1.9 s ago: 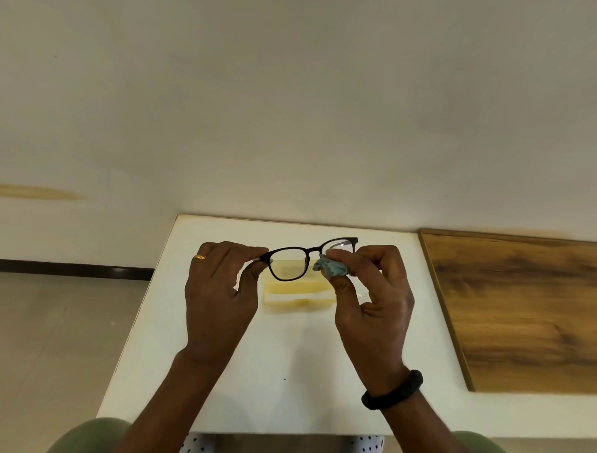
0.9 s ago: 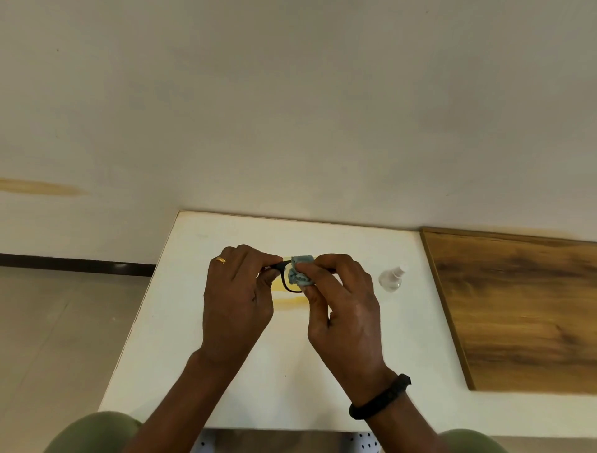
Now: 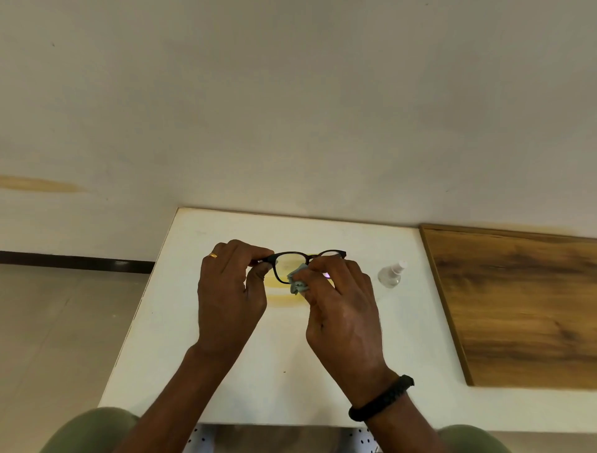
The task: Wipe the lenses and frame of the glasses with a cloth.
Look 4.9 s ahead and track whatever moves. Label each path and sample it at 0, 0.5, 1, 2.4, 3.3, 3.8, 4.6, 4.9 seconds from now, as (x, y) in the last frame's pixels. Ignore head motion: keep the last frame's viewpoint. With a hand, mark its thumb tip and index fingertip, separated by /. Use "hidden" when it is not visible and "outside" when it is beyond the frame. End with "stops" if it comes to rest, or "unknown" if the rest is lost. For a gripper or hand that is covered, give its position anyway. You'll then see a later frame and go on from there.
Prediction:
black-framed glasses: (308, 262) (309, 265) (311, 269) (306, 266) (296, 258) (303, 263) (298, 259) (300, 263)
teal cleaning cloth: (298, 281) (305, 277) (291, 269) (289, 271) (367, 254) (335, 264) (326, 275) (334, 273)
left hand: (261, 260)/(265, 255) (262, 264)/(271, 254) (265, 268)/(270, 259) (257, 265)/(266, 256) (243, 252)/(250, 242) (257, 253)/(260, 250) (250, 253)/(252, 247) (252, 255)/(255, 250)
right hand: (317, 293)/(300, 275) (323, 285)/(310, 265) (316, 287)/(295, 261) (310, 289)/(294, 261) (375, 262)/(369, 246) (351, 274)/(337, 258) (350, 298)/(325, 273) (356, 292)/(334, 269)

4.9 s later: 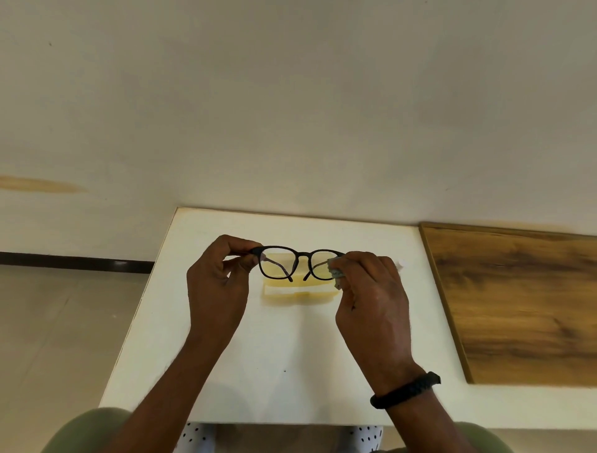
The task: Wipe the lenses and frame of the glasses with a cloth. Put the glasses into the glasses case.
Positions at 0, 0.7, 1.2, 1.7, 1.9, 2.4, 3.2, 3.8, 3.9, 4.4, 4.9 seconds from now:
black-framed glasses: (302, 262) (304, 268) (294, 264) (294, 262) (299, 266) (302, 267) (304, 262) (303, 263) (306, 266) (320, 274) (316, 274)
teal cleaning cloth: (336, 272) (319, 274) (310, 277) (329, 282) (331, 280) (316, 274) (351, 326) stops
left hand: (254, 255)/(257, 249) (253, 258)/(259, 251) (250, 249)/(252, 246) (247, 251)/(249, 245) (251, 255)/(255, 250) (255, 257)/(258, 252) (258, 255)/(256, 248) (256, 255)/(256, 248) (260, 257)/(260, 250) (278, 271)/(276, 259) (272, 270)/(273, 257)
right hand: (358, 291)/(336, 267) (346, 294)/(320, 265) (344, 294)/(312, 274) (352, 300)/(325, 274) (355, 297)/(329, 271) (343, 290)/(313, 268) (358, 325)/(352, 321) (367, 275)/(369, 248) (362, 275)/(363, 250) (372, 276)/(365, 266) (369, 279)/(360, 272)

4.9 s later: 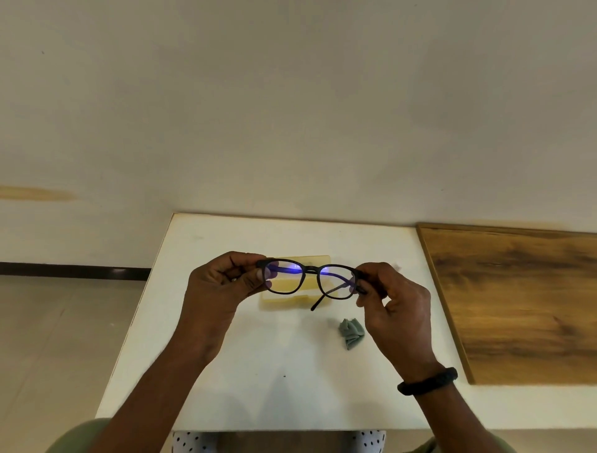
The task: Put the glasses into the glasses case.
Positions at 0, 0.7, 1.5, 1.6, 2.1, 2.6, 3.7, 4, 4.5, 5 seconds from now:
black-framed glasses: (311, 277) (321, 280) (329, 274) (325, 276) (295, 290) (288, 295) (287, 303) (288, 301) (286, 298) (288, 291)
translucent yellow glasses case: (297, 282) (297, 282) (297, 282) (297, 282) (288, 292) (287, 292) (287, 292) (287, 291) (287, 289) (287, 284)
left hand: (266, 274)/(267, 261) (269, 281)/(275, 265) (280, 300)/(275, 286) (276, 305)/(273, 296) (258, 318)/(254, 301) (262, 320)/(245, 296) (262, 321)/(245, 289) (263, 320)/(245, 289) (262, 315)/(244, 288) (263, 307)/(244, 286)
right hand: (365, 282)/(355, 275) (370, 277)/(362, 268) (373, 278)/(367, 269) (369, 280)/(362, 270) (337, 291)/(332, 284) (327, 294)/(322, 289) (338, 308)/(326, 302) (338, 304)/(323, 290) (342, 313)/(319, 287) (348, 312)/(326, 281)

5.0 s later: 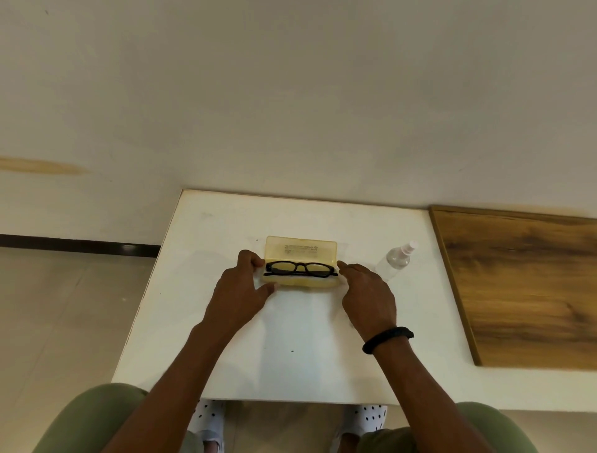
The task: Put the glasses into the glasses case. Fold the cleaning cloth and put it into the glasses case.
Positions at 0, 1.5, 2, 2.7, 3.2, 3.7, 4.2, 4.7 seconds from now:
teal cleaning cloth: hidden (331, 302) (334, 287) (334, 288) (338, 299) (360, 283) (370, 295) (354, 279)
left hand: (276, 285)/(257, 264) (328, 285)/(327, 278) (321, 279)/(328, 283) (318, 278)/(325, 269) (344, 283)/(330, 288) (323, 300)/(325, 309) (335, 285)/(338, 285) (321, 277)/(322, 272)
right hand: (360, 293)/(339, 261) (337, 279)/(331, 285) (356, 264)/(351, 265) (360, 271)/(356, 270) (350, 278)/(347, 278) (402, 255)/(396, 259) (394, 259)/(388, 264) (402, 257)/(402, 255)

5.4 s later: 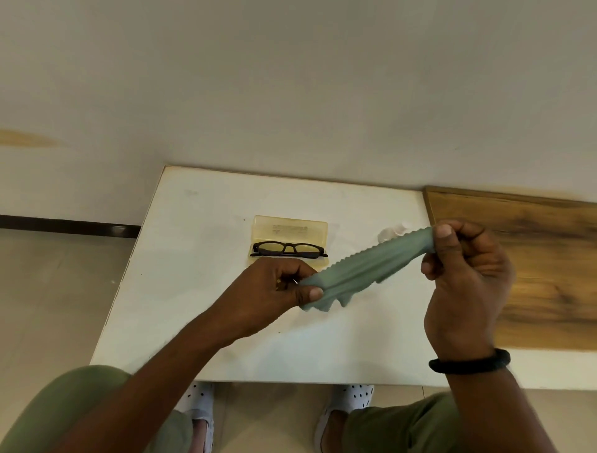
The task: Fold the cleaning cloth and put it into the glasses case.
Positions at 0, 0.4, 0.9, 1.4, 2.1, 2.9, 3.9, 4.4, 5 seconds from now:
teal cleaning cloth: (365, 268) (354, 250) (323, 280) (307, 313) (303, 320) (302, 312) (301, 310) (301, 312) (313, 312)
left hand: (323, 289)/(320, 290) (287, 242)/(295, 243) (266, 258)/(269, 254) (268, 330)/(270, 329) (264, 311)/(266, 311) (265, 290)/(269, 290) (264, 289)/(261, 281) (254, 291)/(254, 297) (276, 290)/(277, 294)
right hand: (443, 225)/(442, 226) (431, 231)/(429, 231) (396, 262)/(396, 259) (364, 328)/(365, 329) (358, 321)/(350, 326) (352, 297)/(345, 298) (281, 318)/(281, 323) (269, 352)/(266, 336) (292, 323)/(286, 326)

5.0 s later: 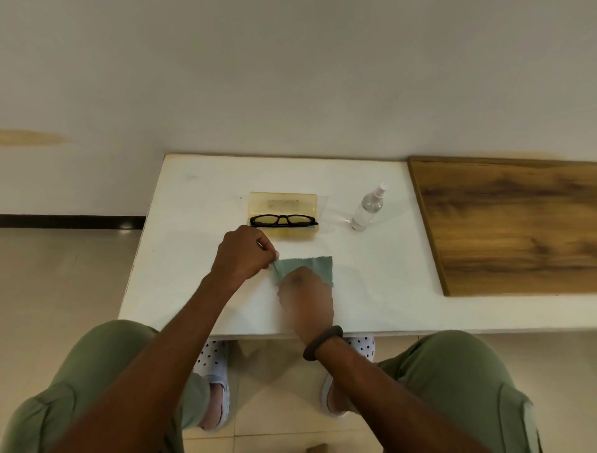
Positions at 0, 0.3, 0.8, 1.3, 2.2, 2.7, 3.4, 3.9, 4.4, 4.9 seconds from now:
teal cleaning cloth: (306, 271) (311, 272) (323, 276) (318, 273) (314, 273) (311, 275) (312, 269) stops
left hand: (273, 253)/(273, 256) (302, 251)/(307, 255) (326, 254)/(329, 257) (306, 256)/(308, 258) (303, 271)/(293, 265) (297, 257)/(297, 256) (293, 255)/(296, 244) stops
right hand: (288, 281)/(283, 285) (317, 282)/(311, 285) (337, 286)/(330, 290) (354, 283)/(353, 282) (340, 270)/(343, 271) (333, 272)/(329, 272) (332, 258)/(323, 257) (331, 253)/(321, 250) (327, 256)/(323, 255) (329, 255)/(318, 241)

